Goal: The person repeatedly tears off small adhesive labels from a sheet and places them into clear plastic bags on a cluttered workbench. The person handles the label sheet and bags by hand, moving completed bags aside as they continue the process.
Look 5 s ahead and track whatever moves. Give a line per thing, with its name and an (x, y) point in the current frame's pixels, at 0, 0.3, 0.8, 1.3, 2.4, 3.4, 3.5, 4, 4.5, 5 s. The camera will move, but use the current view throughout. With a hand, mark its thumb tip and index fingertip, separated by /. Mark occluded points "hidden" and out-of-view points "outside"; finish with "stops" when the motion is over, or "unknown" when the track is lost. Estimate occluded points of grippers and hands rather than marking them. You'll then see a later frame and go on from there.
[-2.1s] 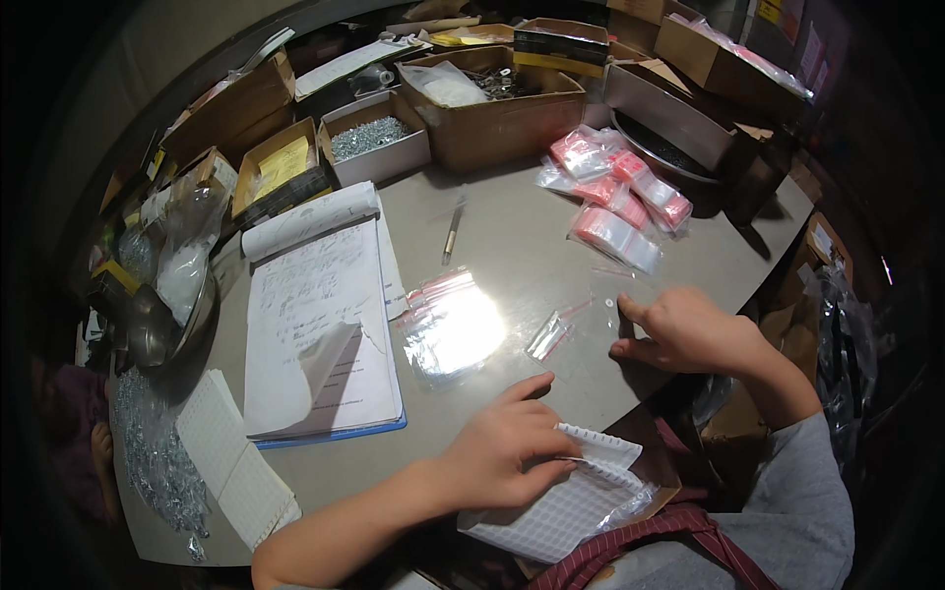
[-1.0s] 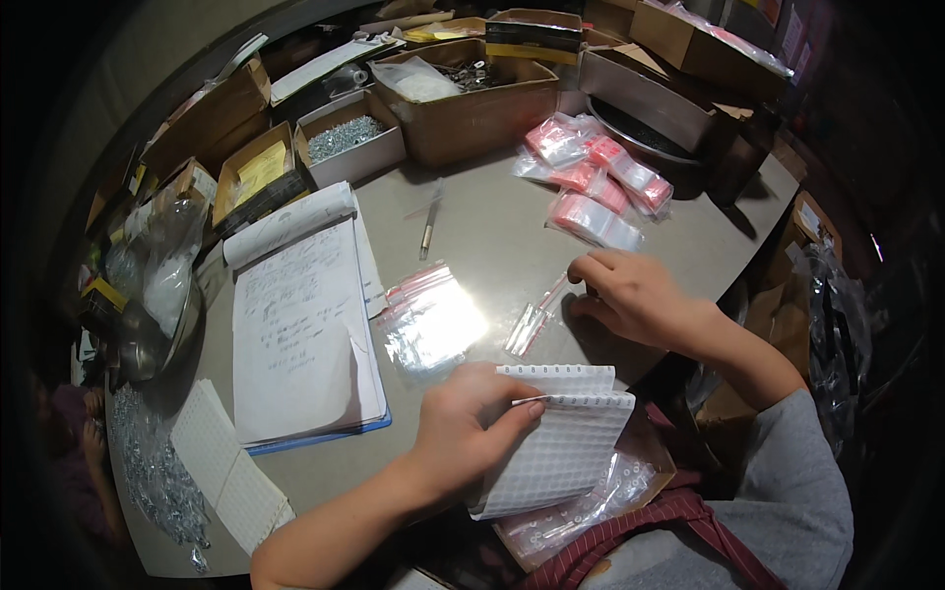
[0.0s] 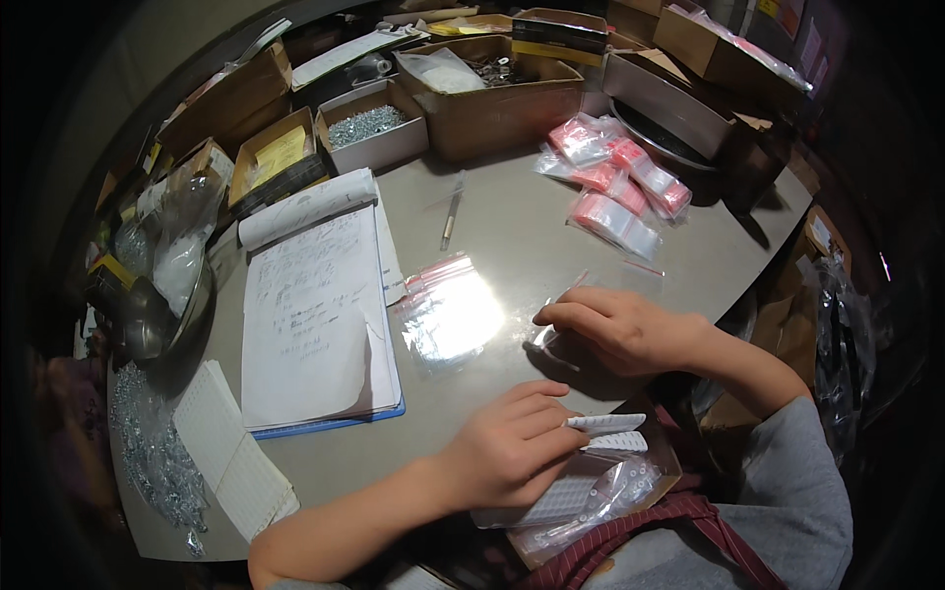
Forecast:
small clear zip bag: (546, 333) (524, 347) (524, 347) (524, 347) (524, 347) (545, 332) (544, 333) (554, 320) (571, 321) (571, 321)
small clear zip bag: hidden (517, 350) (524, 360) (522, 364) (544, 361) (531, 357) (530, 358) (533, 349) stops
left hand: (561, 457)/(585, 440) (557, 456)/(579, 436) (562, 455)/(571, 440) (566, 454)/(580, 440) (577, 447)/(582, 435) (567, 449)/(573, 437) (566, 448)/(573, 436) (561, 441)/(574, 429) (561, 435)/(561, 422) (557, 434)/(554, 418)
right hand: (586, 343)/(545, 316) (559, 270)/(531, 203) (574, 349)/(528, 276) (528, 358)/(504, 333) (459, 188)/(435, 165) (578, 358)/(565, 335) (576, 358)/(564, 335) (573, 331)/(581, 316) (617, 431)/(603, 407) (615, 455)/(602, 434)

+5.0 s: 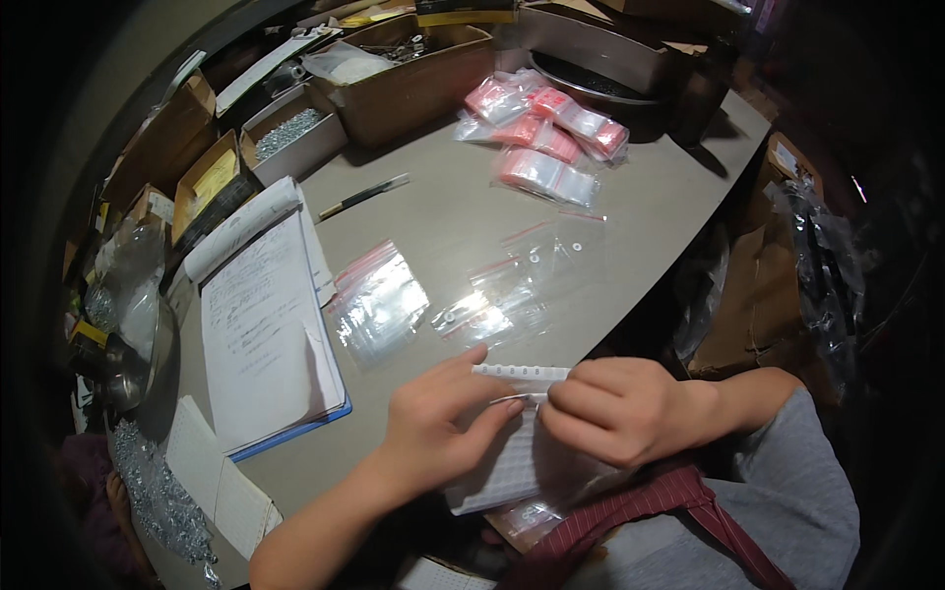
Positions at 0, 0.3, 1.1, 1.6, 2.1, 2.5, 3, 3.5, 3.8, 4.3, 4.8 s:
white sheet of round labels: (524, 442) (540, 434) (539, 436) (530, 441) (526, 437) (538, 437) (550, 429) (548, 431) (550, 430) (549, 432) (562, 437)
small clear zip bag: (503, 288) (503, 288) (503, 288) (503, 288) (503, 288) (503, 288) (503, 288) (472, 287) (495, 251) (476, 250) (476, 250)
left hand: (512, 407)/(506, 391) (514, 405)/(510, 391) (516, 411)/(513, 394) (512, 409)/(518, 392) (517, 403)/(508, 388) (510, 399)/(511, 384) (518, 406)/(513, 397) (523, 410)/(521, 398) (525, 410)/(523, 397) (527, 413)/(521, 396) (526, 426)/(533, 413)
right hand: (579, 422)/(557, 402) (602, 258)/(600, 244) (552, 259)/(552, 243) (570, 378)/(538, 347) (600, 397)/(583, 377) (605, 392)/(590, 384) (538, 277)/(542, 261) (491, 285)/(486, 269) (520, 240)/(530, 224) (486, 307)/(476, 293) (542, 259)/(523, 234)

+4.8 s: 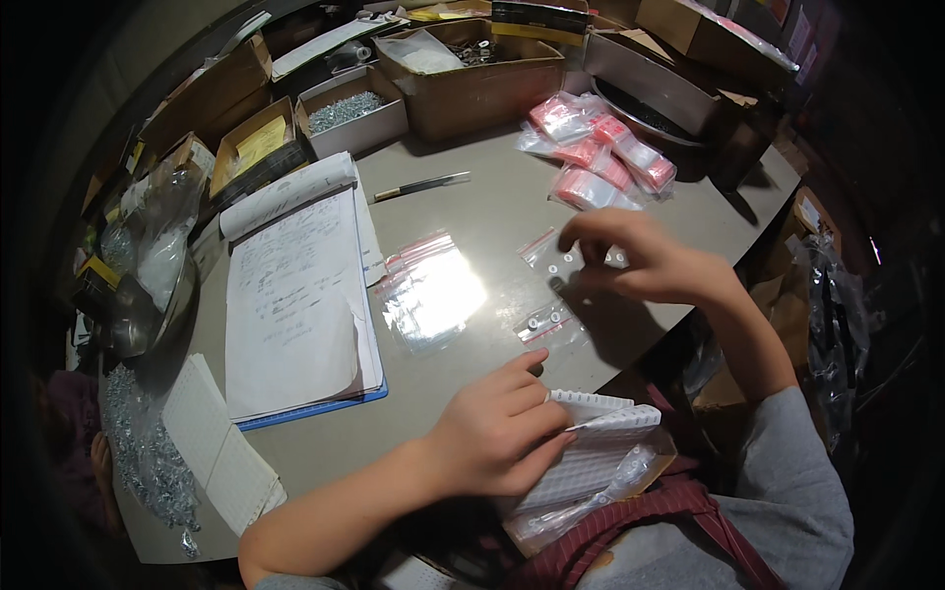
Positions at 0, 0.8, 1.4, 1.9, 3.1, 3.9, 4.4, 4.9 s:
white sheet of round labels: (594, 445) (593, 439) (314, 324) (573, 438) (551, 421) (563, 403) (568, 410) (572, 412)
stack of clear zip bags: (431, 291) (431, 291) (431, 291) (431, 291) (431, 291) (423, 299) (452, 288) (465, 282)
left hand: (560, 432)/(570, 419) (544, 430)/(552, 419) (349, 281)/(392, 269) (508, 378)/(505, 369) (526, 395)/(531, 381) (552, 387)/(541, 377) (552, 394)/(543, 383) (550, 394)/(539, 384)
right hand: (593, 276)/(577, 250) (540, 306)/(526, 234) (598, 445)/(552, 435) (667, 349)/(643, 332) (558, 354)/(549, 330) (438, 276)/(439, 271) (535, 234)/(537, 237) (548, 245)/(552, 240)

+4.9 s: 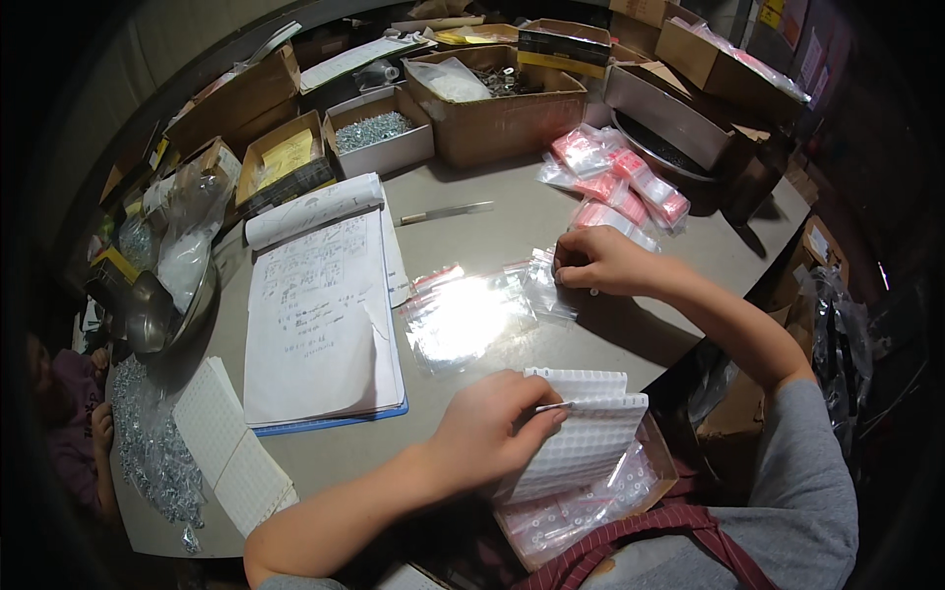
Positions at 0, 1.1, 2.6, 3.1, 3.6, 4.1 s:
white sheet of round labels: (579, 435) (601, 485) stops
small clear zip bag: (552, 288) (577, 382) (626, 333) (643, 322) (629, 342) (627, 334)
small clear zip bag: hidden (565, 395) (577, 395) (582, 390) (553, 393) (526, 396)
left hand: (559, 418)/(549, 409) (559, 493)/(567, 483) (556, 488)/(568, 479) (560, 483)/(570, 478) (557, 489)/(569, 481) (555, 489)/(562, 482)
right hand: (561, 276)/(565, 270) (567, 353)/(560, 334) (650, 323)/(654, 273) (633, 346)/(659, 266) (619, 420)/(628, 363) (629, 337)/(628, 296)

